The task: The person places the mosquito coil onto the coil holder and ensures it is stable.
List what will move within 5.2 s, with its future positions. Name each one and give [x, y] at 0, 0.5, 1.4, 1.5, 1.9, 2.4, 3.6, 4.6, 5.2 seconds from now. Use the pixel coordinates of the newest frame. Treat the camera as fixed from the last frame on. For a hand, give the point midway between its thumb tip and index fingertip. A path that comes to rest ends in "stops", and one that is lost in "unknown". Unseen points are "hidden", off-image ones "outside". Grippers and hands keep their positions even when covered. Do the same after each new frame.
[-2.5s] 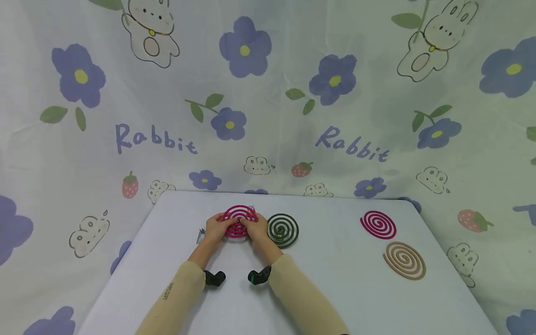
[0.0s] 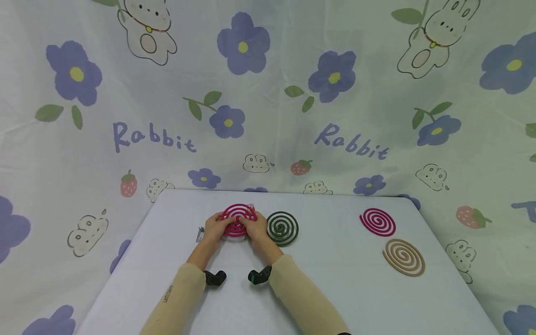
right hand: [236, 216] [237, 217] [238, 217] [237, 217] [238, 218] [238, 218] [239, 222] [242, 227] [244, 230]

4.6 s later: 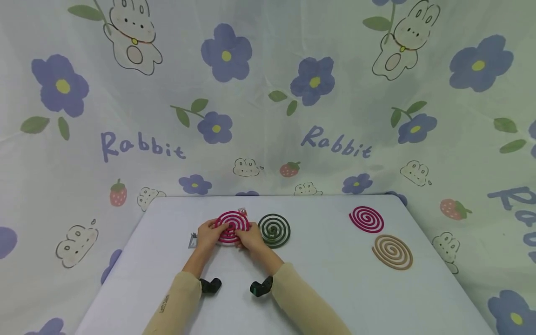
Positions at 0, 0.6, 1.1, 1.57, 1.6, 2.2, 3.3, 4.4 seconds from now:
left hand: [217, 224] [215, 229] [215, 232] [213, 236] [213, 237] [209, 246] [222, 254] [257, 255]
right hand: [234, 230] [236, 233] [237, 236] [238, 238] [238, 239] [240, 245] [271, 260] [344, 253]

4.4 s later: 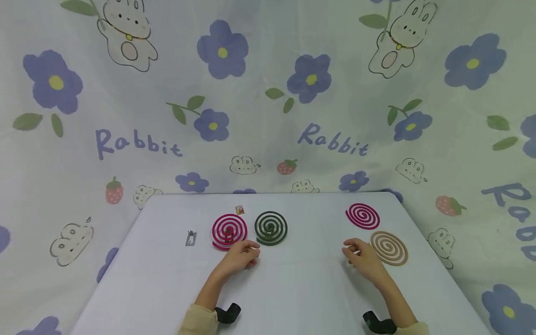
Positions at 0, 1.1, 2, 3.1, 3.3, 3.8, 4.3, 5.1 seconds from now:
tan spiral mosquito coil: [389, 248] [389, 248] [388, 247] [362, 245] [356, 245] [346, 246] [336, 246] [333, 246]
left hand: [254, 253] [279, 256] [296, 258] [306, 258] [308, 258] [310, 255] [308, 251] [313, 244]
right hand: [341, 250] [375, 258] [371, 256] [343, 253] [338, 254] [327, 257] [318, 260] [332, 249]

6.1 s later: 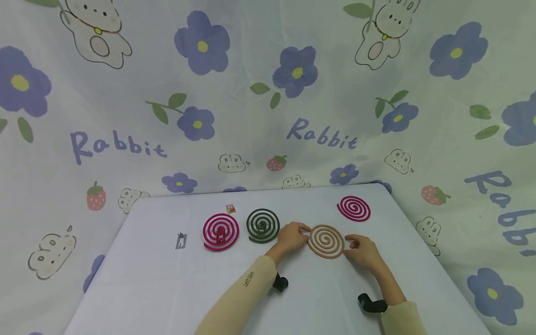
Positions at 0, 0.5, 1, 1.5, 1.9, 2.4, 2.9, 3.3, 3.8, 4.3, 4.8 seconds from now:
tan spiral mosquito coil: [326, 241] [325, 240] [317, 244] [312, 248] [306, 254] [296, 256] [284, 255] [274, 256] [263, 256] [249, 258] [234, 257]
left hand: [305, 236] [308, 236] [303, 238] [299, 242] [293, 248] [282, 252] [271, 253] [262, 252] [250, 253] [236, 255] [221, 254]
right hand: [343, 248] [339, 249] [329, 247] [321, 249] [311, 255] [300, 256] [287, 257] [277, 255] [265, 254] [251, 255] [237, 255]

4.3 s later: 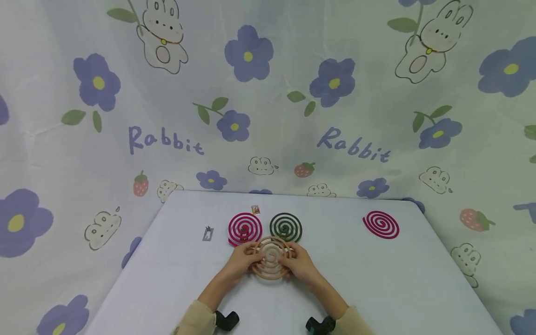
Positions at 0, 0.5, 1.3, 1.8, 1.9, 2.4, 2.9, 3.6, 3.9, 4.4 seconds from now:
tan spiral mosquito coil: [271, 258] [256, 255] [239, 245] [224, 229] [221, 227] [210, 214] [205, 212] [207, 215] [207, 218] [206, 223]
left hand: [259, 253] [245, 251] [227, 241] [210, 226] [208, 223] [196, 209] [190, 206] [193, 210] [195, 213] [194, 218]
right hand: [273, 255] [260, 253] [239, 242] [223, 227] [221, 225] [209, 209] [202, 206] [205, 209] [206, 213] [204, 218]

